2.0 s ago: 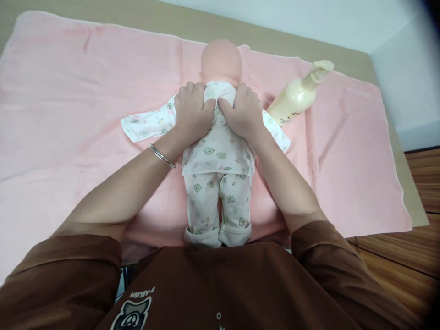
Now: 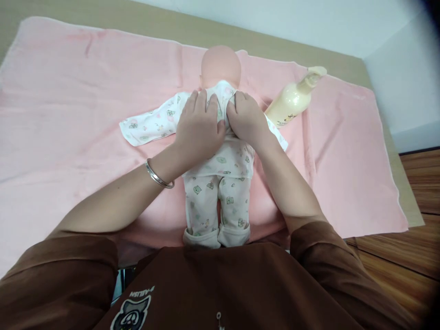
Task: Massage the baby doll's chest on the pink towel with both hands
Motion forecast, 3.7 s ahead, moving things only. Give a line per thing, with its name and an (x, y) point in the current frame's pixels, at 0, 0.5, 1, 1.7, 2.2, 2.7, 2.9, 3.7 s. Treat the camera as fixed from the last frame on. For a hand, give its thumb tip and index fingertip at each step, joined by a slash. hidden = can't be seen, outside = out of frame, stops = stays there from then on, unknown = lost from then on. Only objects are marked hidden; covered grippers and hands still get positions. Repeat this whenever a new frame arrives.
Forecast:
left hand: (224, 122)/(218, 98) (222, 115)/(217, 103) (221, 99)/(217, 101) (220, 105)/(213, 95) (215, 103)/(207, 95) (204, 106)/(204, 97) (208, 105)/(211, 98) (214, 103)/(214, 98)
right hand: (233, 100)/(232, 106) (225, 110)/(224, 107) (220, 116)/(224, 104) (222, 102)/(230, 103) (223, 101)/(234, 100) (227, 108)/(217, 92) (223, 112)/(215, 92) unknown

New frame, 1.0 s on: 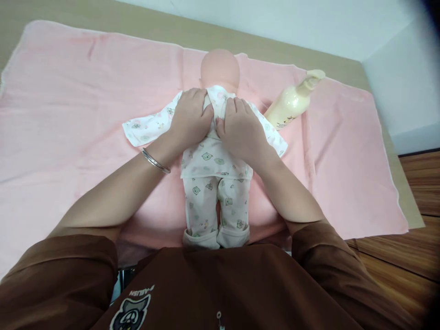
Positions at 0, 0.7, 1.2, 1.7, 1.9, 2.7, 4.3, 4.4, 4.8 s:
left hand: (221, 101)/(217, 103) (220, 107)/(214, 97) (215, 105)/(207, 97) (204, 108)/(204, 99) (208, 107)/(211, 100) (214, 105)/(215, 100) (285, 18)/(312, 68) (292, 17)/(324, 62) (255, 14)/(291, 49)
right hand: (220, 117)/(224, 106) (222, 104)/(230, 105) (223, 102)/(234, 102) (227, 110)/(217, 94) (223, 114)/(215, 94) unknown

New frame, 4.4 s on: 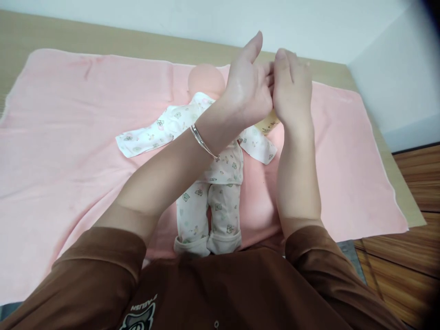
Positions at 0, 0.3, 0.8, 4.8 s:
left hand: (259, 36)/(292, 73) (222, 37)/(257, 64) (111, 10)/(188, 5) unknown

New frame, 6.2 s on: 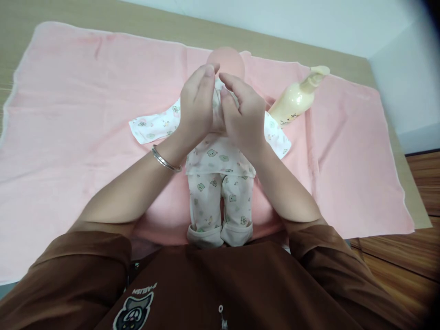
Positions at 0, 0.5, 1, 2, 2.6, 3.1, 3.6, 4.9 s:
left hand: (208, 65)/(222, 70) (214, 105)/(214, 95) (217, 103)/(216, 96) (221, 106)/(219, 103) (226, 105)/(221, 104) (219, 101)/(215, 106) (227, 121)/(230, 107) (219, 106)/(215, 103)
right hand: (226, 91)/(213, 77) (238, 100)/(235, 92) (225, 109)/(228, 88) (220, 115)/(214, 97) (222, 118)/(225, 99) (225, 117)/(234, 97) (235, 102)/(236, 96) (225, 98)/(235, 105)

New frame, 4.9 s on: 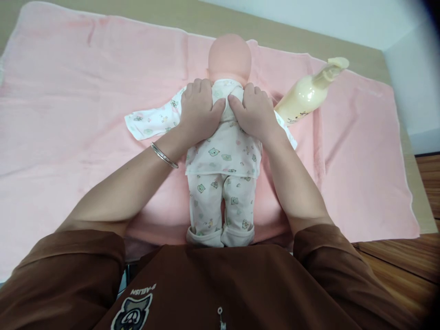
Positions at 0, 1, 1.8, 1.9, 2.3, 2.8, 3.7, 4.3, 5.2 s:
left hand: (222, 102)/(218, 98) (230, 117)/(222, 93) (229, 117)/(228, 96) (226, 109)/(229, 99) (218, 94)/(222, 103) (236, 110)/(230, 97) (228, 101)/(220, 89) (216, 96)/(219, 89) (220, 94)/(223, 94)
right hand: (229, 93)/(239, 101) (236, 94)/(235, 97) (240, 95)/(239, 94) (238, 99)/(237, 95) (232, 118)/(229, 98) (239, 96)/(237, 98) (226, 97)/(239, 101) (227, 107)/(239, 97) (219, 108)/(219, 88)

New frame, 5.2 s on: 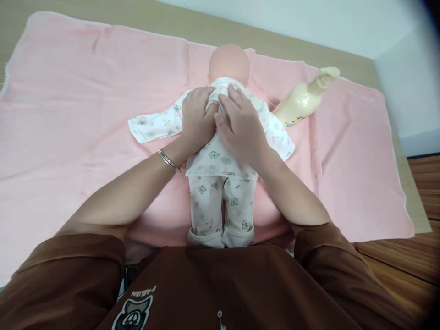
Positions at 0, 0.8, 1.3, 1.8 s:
left hand: (220, 99)/(223, 99) (221, 102)/(221, 99) (235, 91)/(223, 70) unknown
right hand: (219, 112)/(219, 94) (218, 114)/(215, 96) (212, 140)/(218, 101) (327, 55)/(348, 16)

